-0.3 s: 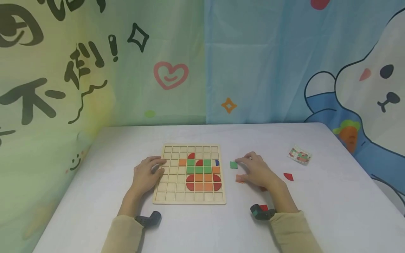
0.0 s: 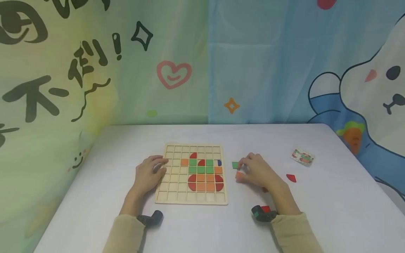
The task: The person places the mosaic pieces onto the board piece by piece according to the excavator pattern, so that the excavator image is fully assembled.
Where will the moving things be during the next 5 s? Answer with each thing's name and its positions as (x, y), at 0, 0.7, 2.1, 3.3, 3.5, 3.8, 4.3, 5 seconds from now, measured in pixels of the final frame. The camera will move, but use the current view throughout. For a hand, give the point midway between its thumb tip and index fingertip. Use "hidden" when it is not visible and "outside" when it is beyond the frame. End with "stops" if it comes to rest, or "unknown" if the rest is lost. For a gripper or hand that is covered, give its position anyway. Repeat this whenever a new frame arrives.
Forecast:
orange square tile: (240, 176) (226, 165) (201, 156) stops
red quarter-circle tile: hidden hidden (267, 189) (265, 187) (264, 187) (244, 171) (212, 152) (209, 154)
right hand: (241, 173) (228, 164) (206, 153) (266, 188) (265, 188) (246, 172) (215, 150) (213, 152)

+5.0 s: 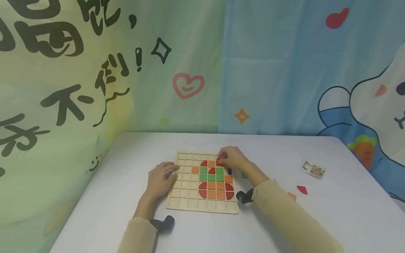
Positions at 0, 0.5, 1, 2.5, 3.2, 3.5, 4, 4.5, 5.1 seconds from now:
green square tile: (244, 175) (245, 174) (246, 174) (186, 168) stops
red quarter-circle tile: (302, 189) (302, 189) (302, 189) (302, 189) (302, 189) (302, 189) (302, 189) (302, 189) (294, 184)
right hand: (223, 160) (224, 161) (245, 173) (190, 169) (190, 169) (192, 171) (235, 174) (305, 190) (297, 185)

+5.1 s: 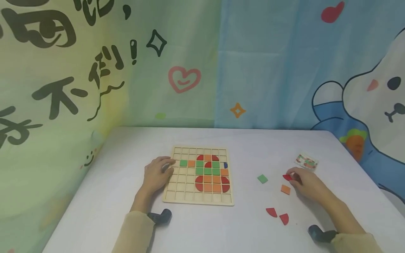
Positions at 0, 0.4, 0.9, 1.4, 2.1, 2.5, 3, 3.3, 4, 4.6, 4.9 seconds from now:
red quarter-circle tile: (287, 177) (283, 174) (243, 152) (184, 157) (175, 163) stops
green square tile: (262, 179) (262, 179) (262, 179) (262, 179) (262, 179) (262, 179) (262, 179) (262, 178) (261, 177) (240, 164) (201, 162)
right hand: (291, 178) (284, 174) (245, 152) (189, 156) (182, 160) (181, 161) (207, 165) (256, 170) (263, 175) (242, 161) (206, 159)

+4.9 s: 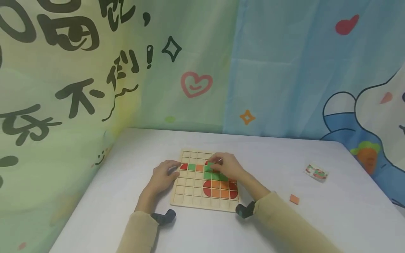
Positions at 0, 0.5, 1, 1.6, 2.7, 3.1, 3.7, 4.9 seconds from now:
green square tile: (209, 166) (184, 172) stops
orange square tile: (294, 199) (294, 199) (294, 199) (294, 199) (297, 197) (281, 190) (188, 180) (181, 181)
right hand: (214, 164) (189, 169) (188, 169) (193, 172) (296, 195) (280, 188) (193, 177) (188, 181)

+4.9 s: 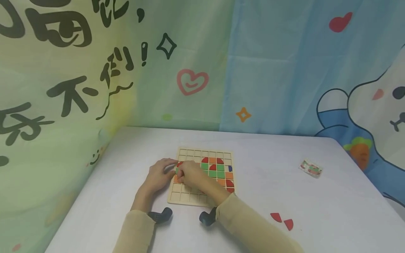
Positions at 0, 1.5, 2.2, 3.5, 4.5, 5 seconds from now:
red quarter-circle tile: (276, 217) (280, 213) (206, 183) (177, 185) stops
right hand: (185, 179) (280, 212) (210, 186) (183, 181) (281, 205) (289, 218)

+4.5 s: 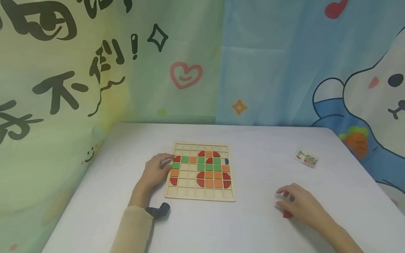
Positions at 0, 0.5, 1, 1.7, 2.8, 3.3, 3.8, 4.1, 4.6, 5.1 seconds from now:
red quarter-circle tile: (287, 214) (288, 210) (276, 205) (223, 179) (185, 177) stops
right hand: (277, 196) (285, 209) (276, 205) (228, 178) (189, 175) (186, 175) stops

